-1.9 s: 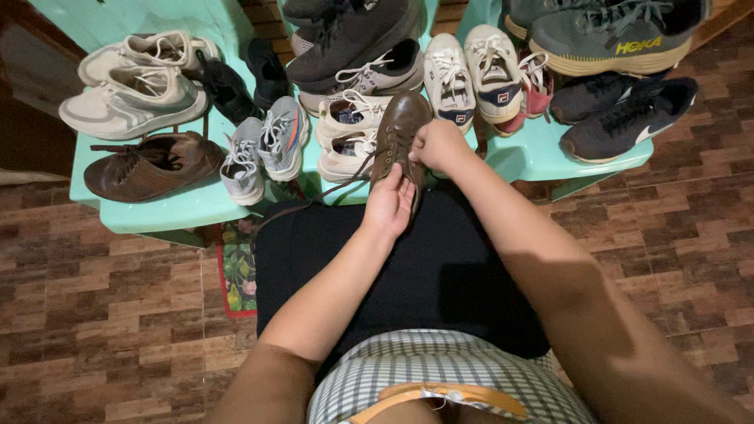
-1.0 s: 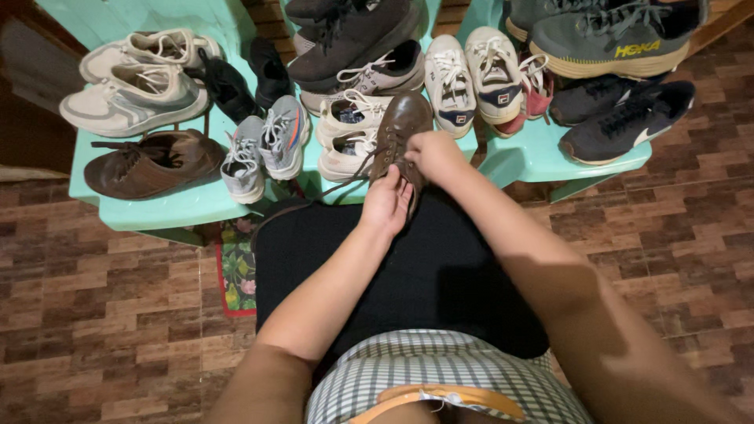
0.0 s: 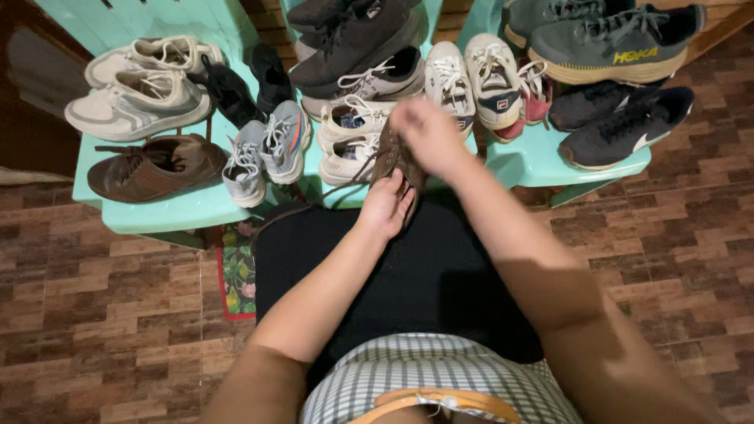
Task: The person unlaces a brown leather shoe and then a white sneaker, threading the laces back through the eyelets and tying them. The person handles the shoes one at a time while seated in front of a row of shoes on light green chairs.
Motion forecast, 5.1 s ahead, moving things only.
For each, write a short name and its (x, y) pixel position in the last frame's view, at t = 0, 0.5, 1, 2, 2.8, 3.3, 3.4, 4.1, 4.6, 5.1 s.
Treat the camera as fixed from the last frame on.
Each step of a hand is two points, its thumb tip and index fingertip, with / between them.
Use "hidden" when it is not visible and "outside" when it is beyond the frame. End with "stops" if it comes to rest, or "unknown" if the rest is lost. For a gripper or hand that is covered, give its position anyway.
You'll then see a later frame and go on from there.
dark brown shoelace: (382, 158) (390, 136) (415, 182) (396, 161) (375, 148) (358, 172) (363, 170) (397, 151) stops
left hand: (397, 168)/(404, 174) (393, 166)/(405, 166) (398, 178)/(382, 189) (394, 170)/(387, 157) (318, 102)/(326, 109) (223, 146)/(223, 150) (285, 159)/(281, 160) (397, 171)/(386, 152) (389, 165)/(380, 152) (391, 160)/(391, 155)
right hand: (395, 120)/(393, 113) (373, 28)/(367, 56) (432, 91)/(419, 88) (402, 159)/(405, 161) (397, 186)/(422, 165) (415, 183)/(426, 172) (415, 184)/(425, 172) (408, 178)/(413, 140) (415, 181)/(406, 147) (416, 183)/(404, 151)

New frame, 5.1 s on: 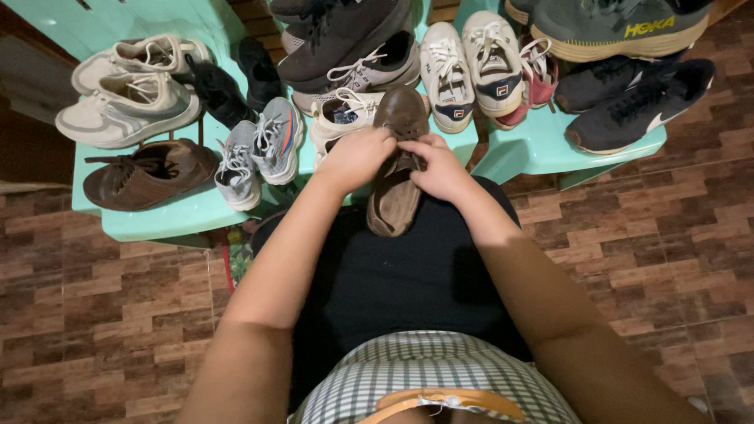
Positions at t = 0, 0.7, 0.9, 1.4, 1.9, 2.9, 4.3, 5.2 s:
dark brown shoelace: (396, 145) (388, 149) (387, 148) (392, 153) (392, 152) (348, 154) (405, 164) (404, 157)
left hand: (386, 153)/(385, 147) (383, 153)/(378, 150) (382, 153)/(380, 150) (376, 170)/(369, 172) (378, 167)/(375, 164) (312, 139)/(312, 137) (415, 166)/(411, 159) (395, 162)/(396, 159)
right hand: (413, 175)/(399, 142) (395, 161)/(397, 150) (392, 158)/(398, 151) (409, 174)/(404, 157) (422, 167)/(413, 164) (415, 167)/(415, 158) (405, 172)/(401, 169) (415, 173)/(408, 175)

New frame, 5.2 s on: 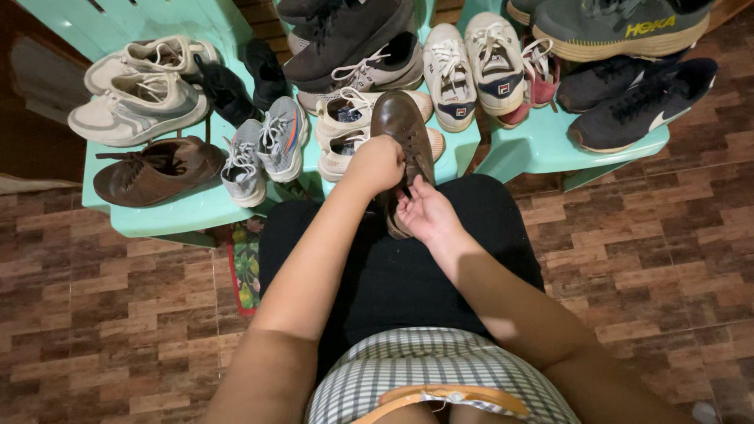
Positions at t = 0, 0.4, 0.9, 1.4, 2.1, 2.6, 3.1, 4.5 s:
dark brown shoelace: (408, 159) (409, 160) (407, 158) (406, 155) (408, 152) (407, 152) (405, 152) (439, 143)
left hand: (399, 165)/(400, 162) (402, 160)/(400, 158) (400, 167)/(399, 163) (402, 156)/(398, 159) (409, 164)/(405, 161) (406, 160)/(405, 156) (405, 162)/(402, 160) (391, 179)/(363, 143)
right hand: (419, 175)/(412, 177) (417, 174)/(413, 179) (415, 176)/(407, 202) (417, 164)/(418, 152) (421, 162)/(417, 153) (417, 162)/(420, 155) (417, 163)/(418, 157) (714, 64)/(690, 63)

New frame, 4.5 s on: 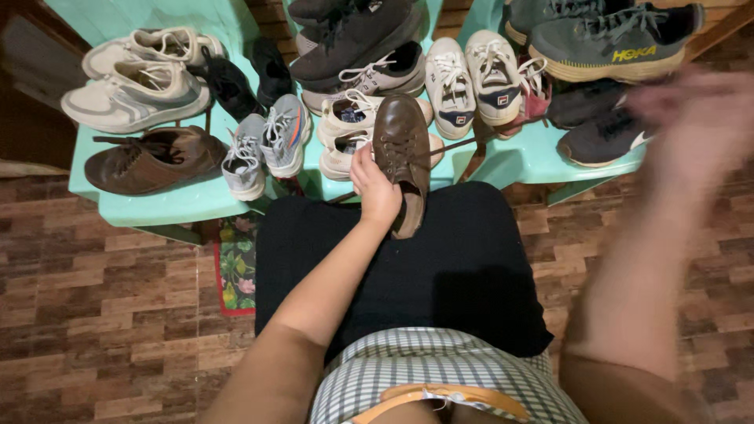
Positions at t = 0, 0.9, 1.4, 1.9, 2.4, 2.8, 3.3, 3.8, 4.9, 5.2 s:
dark brown shoelace: (442, 148) (405, 156) (414, 166) (417, 155) (420, 157) (419, 155) (416, 154) (446, 144) (393, 146) (391, 149)
left hand: (392, 182)/(367, 146) (386, 83)/(391, 91) (416, 165)/(416, 167) (414, 159)/(409, 162) (415, 158)/(410, 160) (412, 159)/(409, 160) (417, 160)/(410, 164) (394, 179)/(375, 136) (389, 167)/(383, 162) (383, 164)/(383, 161)
right hand: (697, 87)/(675, 86) (468, 96)/(466, 90) (415, 176)/(426, 169) (428, 169)/(423, 167) (423, 174)/(425, 152) (424, 171)/(423, 156) (426, 157)/(420, 155) (588, 92)/(583, 93) (400, 158)/(404, 155) (396, 155)/(401, 156)

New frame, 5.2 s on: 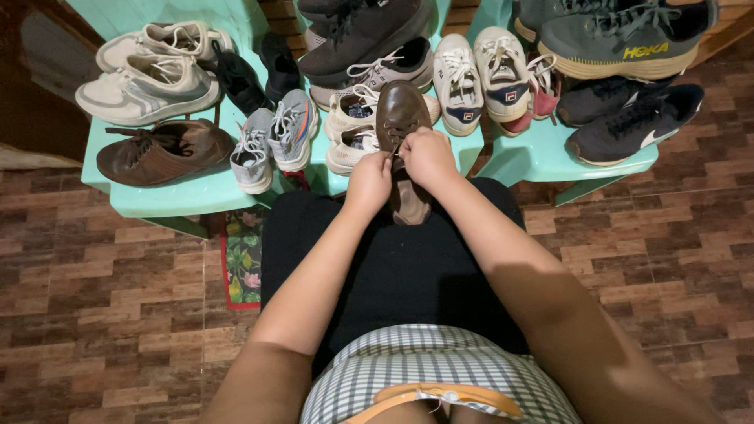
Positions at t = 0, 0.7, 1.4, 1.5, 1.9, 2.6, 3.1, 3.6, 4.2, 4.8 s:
dark brown shoelace: (397, 145) (399, 147) (378, 163) (379, 161) (403, 147) (401, 142) (403, 143) (402, 144) (407, 155) (406, 149)
left hand: (389, 160)/(389, 157) (394, 154)/(389, 155) (277, 147)/(271, 147) (323, 160)/(320, 157) (396, 157)/(389, 154) (395, 163)/(391, 160) (396, 152)/(390, 152) (397, 160)/(395, 156) (398, 182)/(393, 179) (392, 159)/(386, 154)
right hand: (402, 151)/(407, 152) (403, 155)/(406, 154) (423, 177)/(434, 153) (422, 174)/(430, 151) (423, 172)/(427, 156) (412, 159)/(409, 149) (421, 151)/(413, 143) (414, 158)/(415, 155) (426, 165)/(431, 155) (426, 164)/(430, 156)

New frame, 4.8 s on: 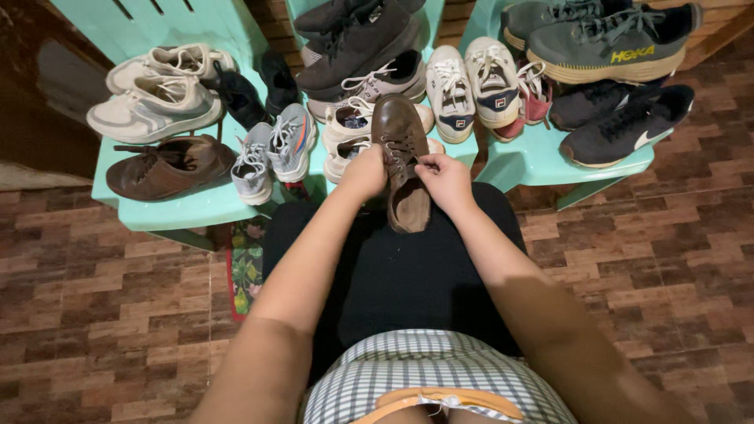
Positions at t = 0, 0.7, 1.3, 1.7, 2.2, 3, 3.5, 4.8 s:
dark brown shoelace: (398, 154) (363, 148) (380, 176) (381, 175) (407, 148) (410, 145) (411, 147) (398, 149)
left hand: (385, 165)/(379, 160) (326, 142)/(326, 143) (322, 141)/(331, 134) (347, 141)/(342, 135) (412, 159)/(405, 159) (413, 154)/(405, 154) (412, 154)/(408, 155) (395, 175)/(381, 167)
right hand: (417, 168)/(421, 160) (420, 169)/(425, 163) (424, 162)/(428, 160) (424, 161)/(428, 159) (424, 153)/(429, 153) (426, 155)/(423, 156) (420, 155)/(417, 151) (419, 148)/(415, 139)

